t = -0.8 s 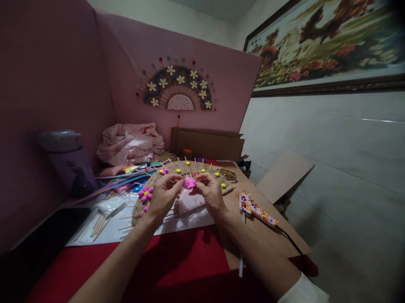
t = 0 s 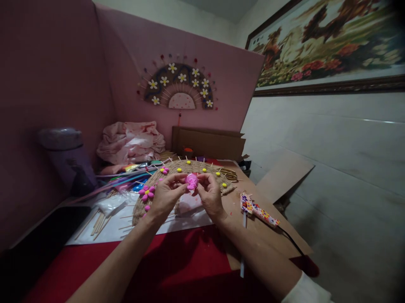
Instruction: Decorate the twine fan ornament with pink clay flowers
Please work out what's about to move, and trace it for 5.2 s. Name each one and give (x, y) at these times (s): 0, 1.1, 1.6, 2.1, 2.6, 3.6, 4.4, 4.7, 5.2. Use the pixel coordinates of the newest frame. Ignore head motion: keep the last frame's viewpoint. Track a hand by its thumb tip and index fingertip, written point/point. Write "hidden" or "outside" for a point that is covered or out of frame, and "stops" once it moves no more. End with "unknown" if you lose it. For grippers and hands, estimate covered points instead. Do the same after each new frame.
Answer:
pink clay lump: (192, 182) (190, 183) (191, 186) (190, 189) (192, 189) (191, 194) (190, 190) (191, 192) (184, 192)
clear plastic clay wrapper: (192, 181) (190, 182) (191, 184) (190, 188) (191, 187) (191, 192) (190, 187) (191, 188) (185, 190)
left hand: (193, 187)/(189, 176) (188, 186)/(187, 180) (185, 189)/(189, 182) (184, 190)/(186, 185) (188, 188)/(190, 181) (185, 188)/(190, 192) (184, 187)/(187, 187) (185, 189)/(189, 188) (186, 187)/(185, 181)
right hand: (194, 182)/(198, 179) (191, 187)/(197, 181) (193, 188)/(193, 179) (191, 187)/(189, 183) (193, 185)/(193, 185) (196, 191)/(194, 190) (192, 184)/(193, 184) (193, 185)/(192, 183) (195, 191)/(197, 185)

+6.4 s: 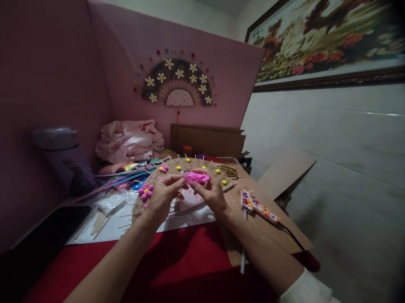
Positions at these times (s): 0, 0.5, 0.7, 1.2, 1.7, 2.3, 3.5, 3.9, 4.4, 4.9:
clear plastic clay wrapper: (193, 178) (190, 181) (188, 180) (187, 181) (185, 181) (185, 182) (181, 181) (186, 179) (185, 180) (183, 181)
left hand: (187, 180)/(186, 179) (185, 178)/(184, 183) (184, 180)/(179, 183) (180, 178)/(180, 181) (180, 176)/(180, 179) (179, 178)/(175, 179) (177, 175)/(176, 178) (184, 179)/(184, 179) (181, 177)/(182, 179) (178, 174)/(178, 179)
right hand: (191, 183)/(193, 172) (192, 184)/(193, 178) (192, 185)/(193, 180) (192, 186)/(193, 182) (193, 184)/(192, 179) (194, 186)/(190, 181) (194, 186)/(190, 176) (195, 180)/(195, 178) stops

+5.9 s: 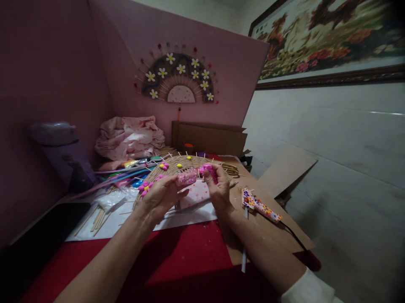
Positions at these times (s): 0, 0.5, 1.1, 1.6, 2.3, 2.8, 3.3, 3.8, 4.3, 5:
pink clay lump: (208, 171) (212, 169) (210, 172) (204, 174) (216, 169) (210, 171) (207, 173) (210, 177) (207, 181) (205, 182)
left hand: (181, 175)/(187, 174) (179, 170)/(191, 173) (193, 184)/(199, 175) (191, 185)/(198, 174) (184, 176)/(187, 176) (185, 182)/(179, 180) (184, 177)/(181, 180) (180, 174)/(180, 172) (182, 176)/(181, 174) (182, 175)/(184, 174)
right hand: (204, 172)/(203, 168) (209, 173)/(206, 169) (206, 175)/(205, 172) (205, 174)/(203, 171) (216, 170)/(213, 167) (211, 172)/(208, 172) (208, 174)/(205, 172) (205, 170)/(204, 173) (194, 177)/(193, 178) (197, 178)/(196, 179)

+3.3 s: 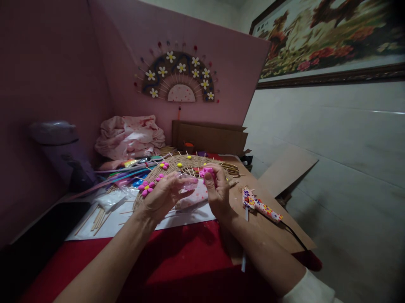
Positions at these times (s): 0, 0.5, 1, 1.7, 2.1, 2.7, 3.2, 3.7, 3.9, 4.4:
pink clay lump: (207, 173) (210, 177) (207, 181) (205, 181) (206, 177) (206, 170) (206, 181) (213, 176) (210, 178) (207, 183)
clear plastic clay wrapper: (188, 182) (185, 178) (187, 177) (189, 177) (186, 177) (189, 176) (189, 177) (193, 174) (192, 175) (191, 177)
left hand: (184, 177)/(181, 179) (180, 174)/(180, 172) (182, 176)/(181, 173) (182, 174)/(184, 173) (183, 173)/(182, 173) (184, 174)/(183, 174) (181, 171)/(188, 170) (187, 175)/(181, 171) stops
right hand: (208, 174)/(205, 171) (205, 169)/(204, 173) (195, 177)/(193, 178) (197, 178)/(196, 179) (200, 181)/(193, 165) (205, 177)/(200, 160) (197, 180)/(195, 172) (204, 171)/(204, 174) stops

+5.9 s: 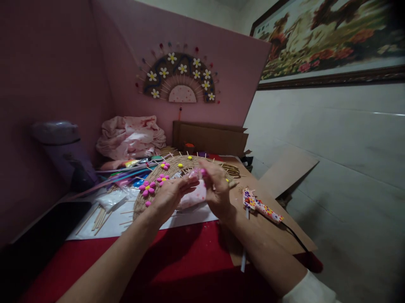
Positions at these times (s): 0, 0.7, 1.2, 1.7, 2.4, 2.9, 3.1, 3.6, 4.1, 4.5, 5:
pink clay lump: (203, 173) (216, 171) (210, 171) (196, 178) (211, 175) (212, 173) (209, 174) (207, 171) (209, 170) (213, 171) (213, 181)
clear plastic clay wrapper: (194, 175) (198, 175) (197, 175) (191, 178) (193, 174) (192, 175) (192, 175) (193, 175) (193, 176) (199, 175) (203, 178)
left hand: (191, 179)/(198, 180) (192, 177)/(200, 179) (185, 179)/(194, 179) (182, 174)/(186, 178) (183, 174)/(189, 171) (186, 174)/(189, 176) (187, 174)/(191, 173) (189, 174)/(195, 173) (189, 175)/(196, 174) (199, 188)/(203, 186) (203, 192)/(210, 188)
right hand: (204, 176)/(199, 162) (216, 171)/(213, 155) (211, 172)/(207, 158) (203, 179)/(197, 165) (200, 175)/(202, 165) (204, 173)/(203, 169) (201, 174)/(201, 169) (207, 173)/(200, 160) (207, 179)/(204, 160) (217, 166)/(210, 156) (210, 165)/(208, 171)

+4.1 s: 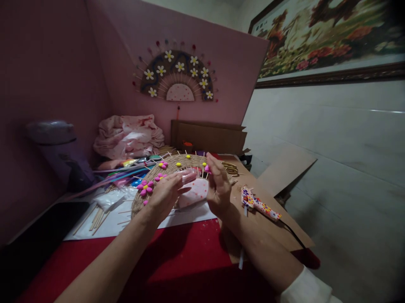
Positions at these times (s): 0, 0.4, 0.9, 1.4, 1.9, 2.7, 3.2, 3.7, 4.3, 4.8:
pink clay lump: (207, 169) (211, 169) (211, 180) (215, 172) (207, 168) (208, 179) (209, 174) (210, 170) (203, 187) (192, 190)
clear plastic clay wrapper: (190, 175) (197, 174) (200, 177) (198, 175) (190, 176) (167, 163) (120, 156) (115, 168) (122, 187) (122, 187)
left hand: (187, 174)/(193, 173) (197, 187)/(201, 185) (201, 191)/(208, 187) (192, 178)/(193, 181) (186, 174)/(185, 179) (164, 154)/(164, 162) (118, 159)/(116, 168) (123, 164)/(117, 165) (195, 164)/(195, 177) (201, 182)/(199, 188)
right hand: (204, 178)/(201, 159) (215, 165)/(208, 155) (208, 164)/(206, 170) (207, 165)/(206, 168) (206, 170)/(200, 164) (206, 167)/(205, 167) (226, 159)/(219, 180) (216, 161)/(205, 160) (192, 189)/(193, 186) (211, 182)/(200, 165)

